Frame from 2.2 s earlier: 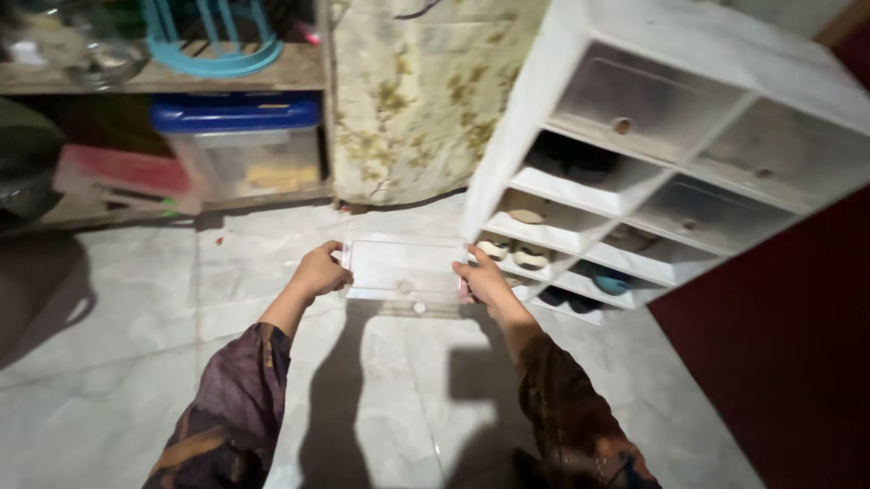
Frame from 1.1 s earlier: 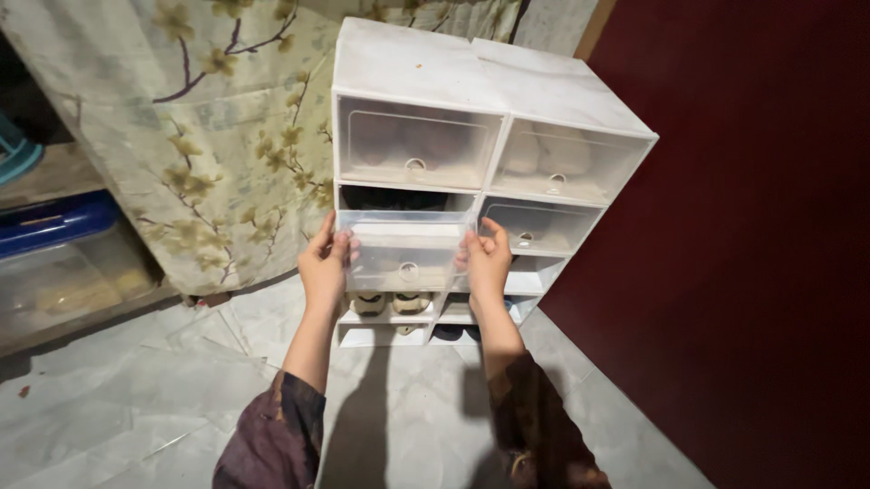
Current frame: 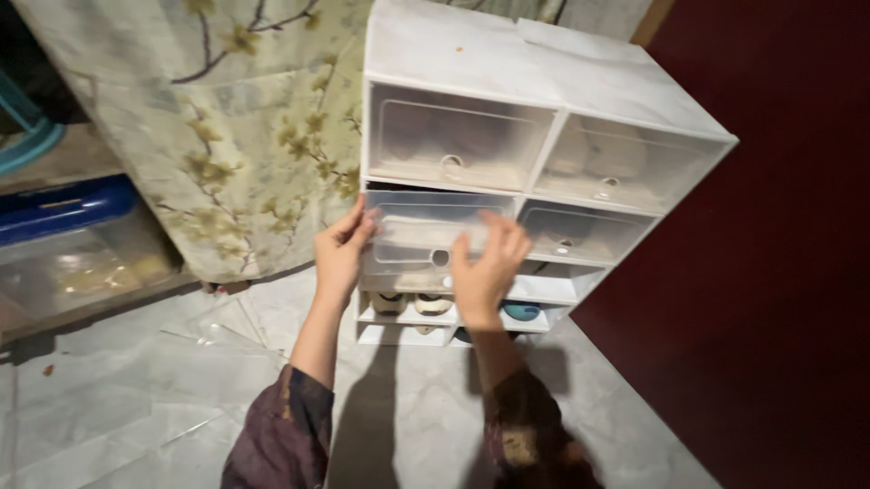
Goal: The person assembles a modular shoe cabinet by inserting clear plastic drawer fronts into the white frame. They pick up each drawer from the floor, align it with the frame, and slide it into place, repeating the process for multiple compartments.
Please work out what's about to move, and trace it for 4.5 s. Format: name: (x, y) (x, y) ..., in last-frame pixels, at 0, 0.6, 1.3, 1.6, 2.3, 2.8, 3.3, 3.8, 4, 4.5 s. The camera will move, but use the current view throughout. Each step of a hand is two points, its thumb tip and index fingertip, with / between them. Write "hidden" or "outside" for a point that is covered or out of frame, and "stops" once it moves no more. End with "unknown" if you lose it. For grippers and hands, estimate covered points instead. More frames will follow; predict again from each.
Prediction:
clear plastic drawer front: (432, 236) (437, 232) (441, 227) (440, 226) (440, 234) (437, 224) (448, 223) stops
left hand: (368, 221)/(363, 197) (363, 216)/(365, 198) (367, 201)/(361, 190) (365, 200)/(361, 190) (358, 214)/(360, 199) (358, 250)/(357, 229) (365, 250)/(365, 231) (370, 242)/(367, 232) (372, 241)/(366, 231) (441, 271)/(429, 264)
right hand: (462, 236)/(482, 215) (363, 230)/(378, 196) (372, 228)/(383, 191) (371, 226)/(383, 190) (366, 233)/(382, 202) (382, 262)/(379, 258) (383, 252)/(379, 244) (390, 246)/(385, 246) (387, 245)/(379, 244) (482, 273)/(472, 268)

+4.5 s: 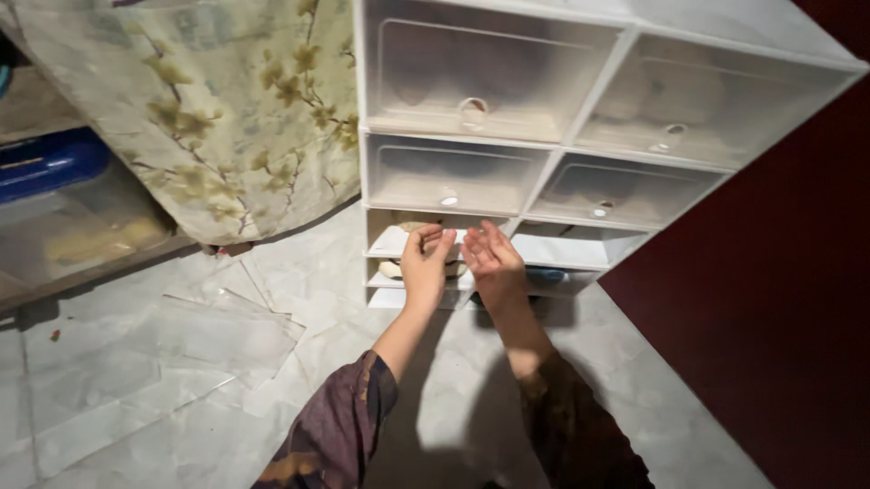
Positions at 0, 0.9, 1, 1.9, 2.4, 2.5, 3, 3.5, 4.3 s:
left hand: (450, 230)/(435, 223) (388, 203)/(396, 208) (380, 202)/(391, 210) (363, 200)/(388, 193) (394, 200)/(392, 199) (400, 201)/(392, 198) (430, 203)/(395, 185) (431, 203)/(399, 192) (307, 253)/(321, 235)
right hand: (497, 232)/(485, 226) (516, 211)/(498, 208) (515, 212)/(499, 208) (517, 213)/(496, 205) (469, 212)/(473, 205) (462, 211)/(468, 201) (458, 207)/(468, 190) (458, 206)/(468, 191) (428, 246)/(408, 234)

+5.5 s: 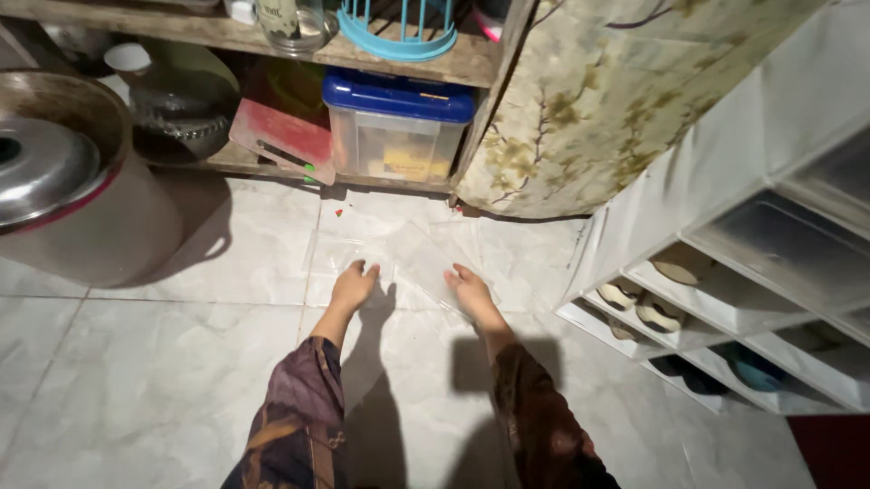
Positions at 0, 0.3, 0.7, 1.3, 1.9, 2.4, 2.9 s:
clear plastic drawer front: (428, 269) (428, 269) (428, 269) (388, 289) (374, 286) (368, 269) (368, 269)
clear plastic drawer front: hidden hidden hidden (419, 300) (449, 274) (493, 265) (570, 280)
left hand: (377, 265)/(362, 261) (382, 290)/(372, 289) (407, 295)/(382, 295) (391, 307)/(367, 306) (372, 309)/(343, 315) (421, 255)/(399, 245) (538, 273)/(538, 262)
right hand: (448, 274)/(456, 267) (445, 295)/(469, 272) (425, 298)/(437, 285) (435, 297)/(436, 301) (463, 276)/(463, 275) (521, 272)/(518, 263) (605, 289)/(603, 278)

